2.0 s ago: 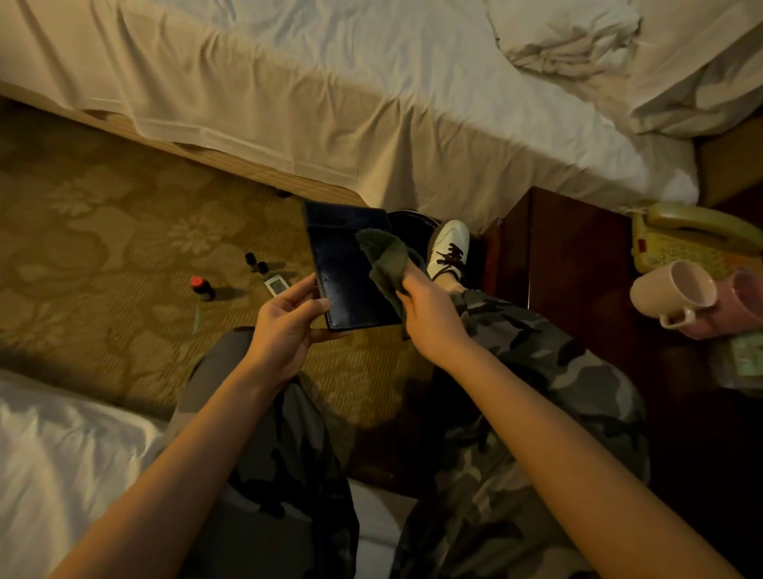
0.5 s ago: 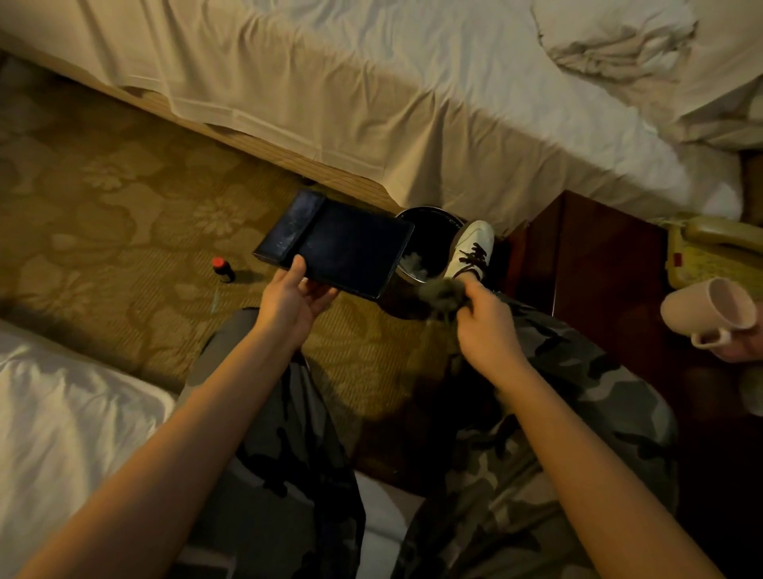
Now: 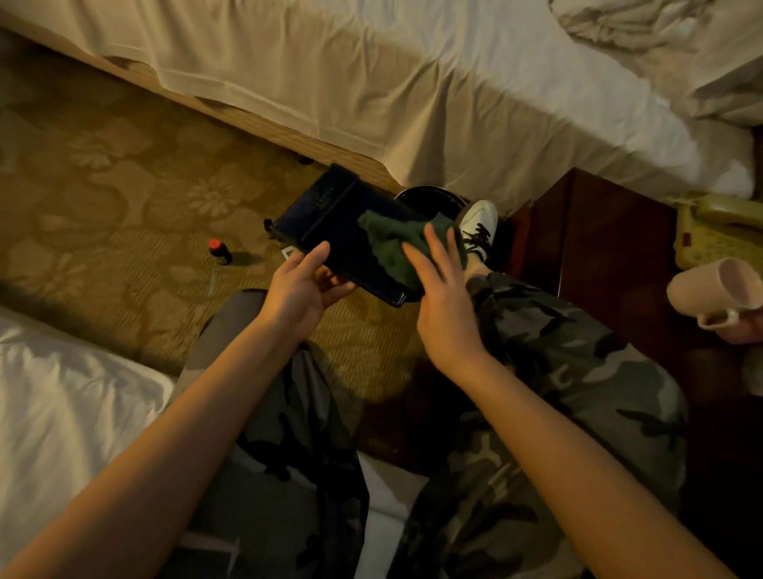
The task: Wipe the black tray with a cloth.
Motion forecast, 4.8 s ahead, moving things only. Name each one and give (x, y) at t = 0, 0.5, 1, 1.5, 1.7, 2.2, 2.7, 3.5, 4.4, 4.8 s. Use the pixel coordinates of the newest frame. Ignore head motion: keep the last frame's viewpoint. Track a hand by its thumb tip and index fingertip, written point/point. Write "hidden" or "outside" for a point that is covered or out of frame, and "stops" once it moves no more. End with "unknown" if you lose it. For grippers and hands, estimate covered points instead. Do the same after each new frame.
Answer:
black leather tray: (348, 234) (342, 226) (379, 243) (376, 270) (380, 294) (392, 324) (401, 313) (417, 310) (397, 323) (364, 306)
dark green cloth: (399, 245) (372, 271) (461, 307) (440, 326) (483, 255) (402, 245) (454, 248) (467, 249) (419, 248) (394, 265)
left hand: (327, 243)/(334, 239) (321, 246)/(324, 240) (336, 241)/(348, 228) (343, 255)/(351, 239) (353, 270)/(360, 253) (377, 280)/(388, 264) (363, 267)/(385, 260) (352, 255)/(378, 261) (344, 256)/(400, 261) (317, 257)/(356, 240)
right hand: (428, 287)/(408, 237) (390, 322)/(363, 278) (471, 242)/(458, 245) (435, 281)/(432, 292) (481, 242)/(487, 228) (413, 269)/(412, 227) (450, 235)/(447, 230) (467, 239)/(469, 233) (409, 253)/(419, 216) (370, 311)/(358, 265)

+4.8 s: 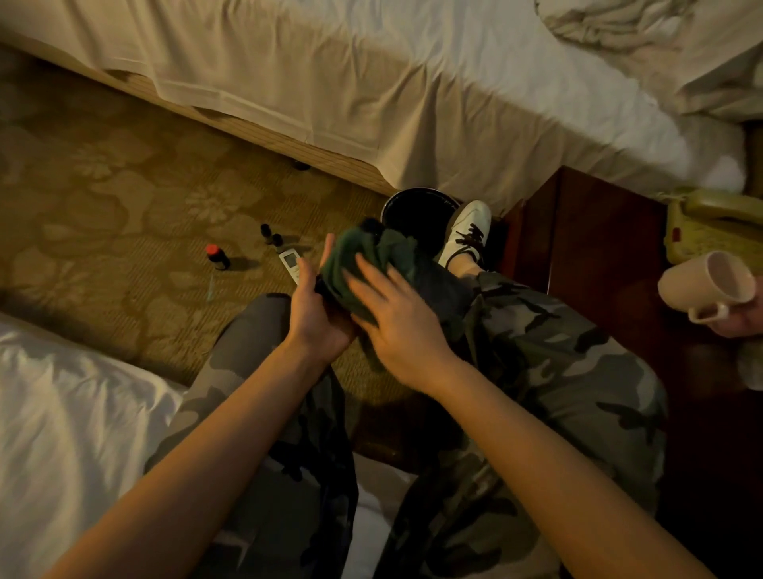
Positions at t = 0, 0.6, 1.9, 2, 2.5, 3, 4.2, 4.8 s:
black leather tray: (352, 304) (354, 289) (380, 281) (379, 285) (361, 254) (374, 245) (359, 312) (379, 307)
dark green cloth: (379, 263) (386, 237) (448, 257) (445, 257) (425, 288) (418, 293) (373, 269) (437, 261)
left hand: (304, 257)/(343, 240) (306, 256)/(360, 248) (322, 241)/(364, 268) (341, 253)/(366, 275) (320, 248)/(344, 263) (334, 248)/(356, 292) (373, 319)/(375, 329) (339, 304)/(349, 317)
right hand: (356, 308)/(343, 264) (369, 275)/(377, 227) (441, 222)/(432, 238) (439, 223)/(431, 238) (444, 236)/(439, 235) (428, 253)/(448, 247) (370, 302)/(362, 261) (430, 260)/(424, 254)

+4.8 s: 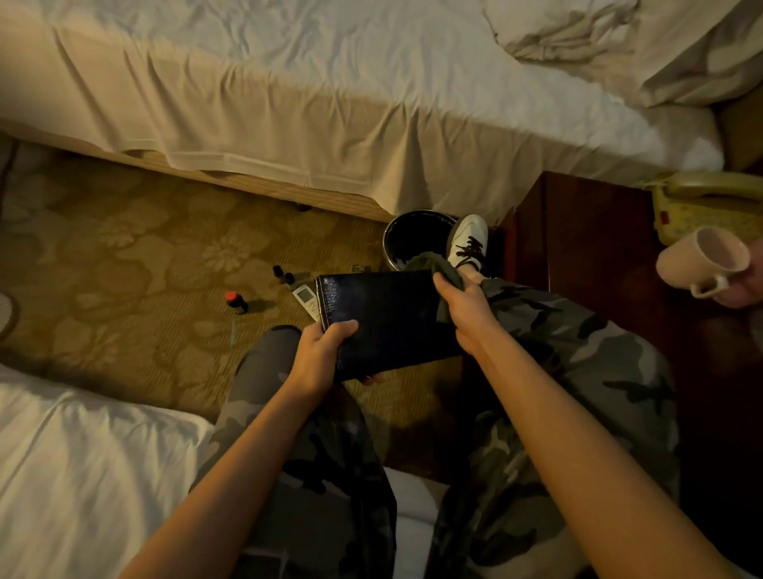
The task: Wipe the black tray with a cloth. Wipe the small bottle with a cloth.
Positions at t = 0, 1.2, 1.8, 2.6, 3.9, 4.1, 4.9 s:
black leather tray: (391, 322) (462, 226) outside outside outside hidden hidden
dark green cloth: (439, 275) (519, 287) (740, 479) (751, 535) outside outside (362, 279)
left hand: (355, 325)/(365, 335) (422, 177)/(457, 209) (735, 514)/(753, 450) (749, 570)/outside outside (739, 396)/outside (265, 309)/(268, 299)
right hand: (432, 274)/(426, 269) (515, 297)/(523, 262) outside/(757, 453) outside/(728, 503) outside outside/(752, 371) (372, 244)/(365, 262)

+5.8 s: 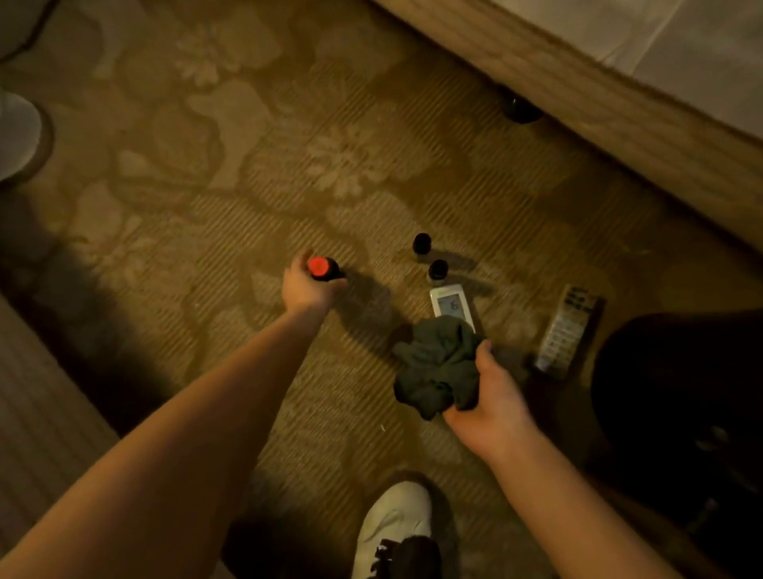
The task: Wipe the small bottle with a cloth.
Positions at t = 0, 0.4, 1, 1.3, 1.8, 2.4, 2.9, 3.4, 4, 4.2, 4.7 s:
dark green cloth: (438, 367) (457, 390) hidden hidden hidden hidden hidden hidden hidden hidden hidden
small dark bottle with red cap: (325, 269) (349, 295) hidden hidden hidden hidden hidden hidden hidden hidden hidden
left hand: (347, 283)/(311, 258) (365, 303)/(329, 266) unknown
right hand: (476, 340)/(441, 341) (505, 360)/(453, 360) unknown

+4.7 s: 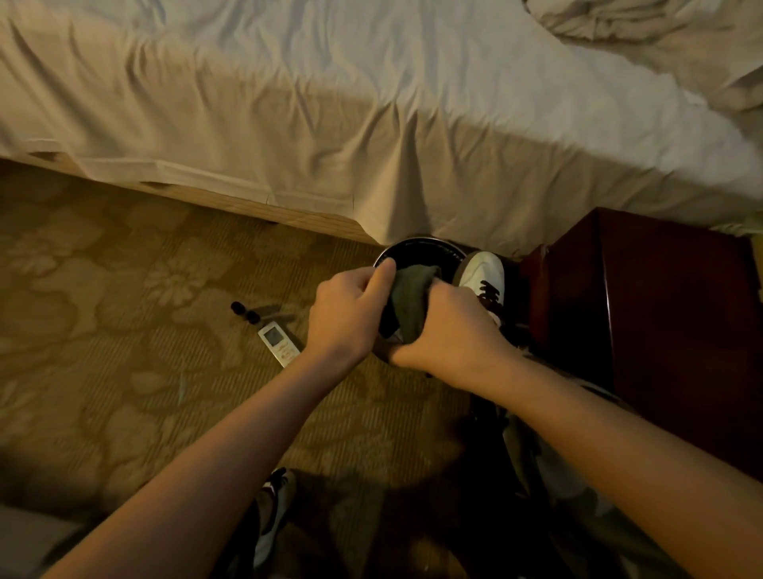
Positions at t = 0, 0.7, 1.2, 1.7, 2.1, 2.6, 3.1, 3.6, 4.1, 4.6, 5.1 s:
dark green cloth: (412, 298) (420, 318) (403, 318) (405, 326) (366, 395) (426, 359) (432, 343) (422, 485) outside outside outside
small dark bottle with red cap: (390, 316) (391, 340) (377, 328) (383, 351) (358, 351) (393, 339) (354, 357) (392, 545) hidden outside outside
left hand: (392, 254)/(383, 310) (394, 270)/(379, 310) (373, 253)/(367, 288) (389, 268)/(372, 313) (344, 238)/(358, 273) (382, 262)/(371, 282) (356, 253)/(341, 281) (365, 315)/(396, 340) outside/(715, 419) outside outside
right hand: (379, 346)/(392, 291) (391, 372)/(412, 334) (381, 364)/(386, 287) (387, 369)/(390, 327) (371, 293)/(360, 343) (422, 279)/(419, 310) (395, 334)/(415, 316) (370, 470)/(369, 392) outside outside outside

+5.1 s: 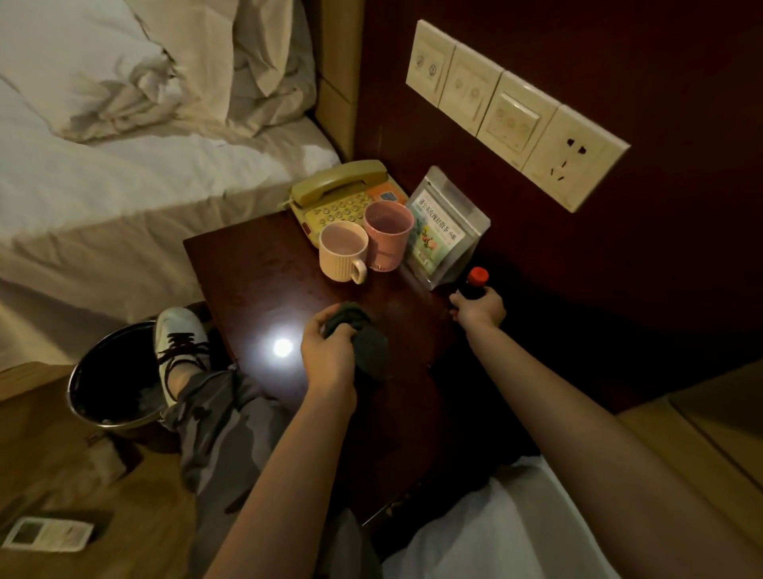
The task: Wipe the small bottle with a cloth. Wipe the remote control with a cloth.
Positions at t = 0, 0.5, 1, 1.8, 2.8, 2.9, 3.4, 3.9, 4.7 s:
dark green cloth: (361, 338) (366, 340) (260, 350) (53, 510) (147, 510) (143, 511) (118, 495) outside outside
small dark bottle with red cap: (473, 289) (471, 274) (454, 292) hidden hidden hidden hidden hidden hidden
white remote control with display: (48, 535) (48, 535) (48, 535) (48, 535) (45, 531) (45, 530) (54, 480) outside outside
left hand: (349, 331)/(343, 305) (357, 329)/(353, 305) (196, 316)/(212, 290) outside (91, 514)/(76, 533) (86, 514)/(79, 530) (79, 508)/(70, 485) outside outside
right hand: (448, 296)/(464, 293) (457, 300)/(479, 294) (256, 304)/(248, 334) outside/(33, 490) (139, 484)/(135, 503) (137, 485)/(132, 502) (100, 464)/(99, 488) outside outside

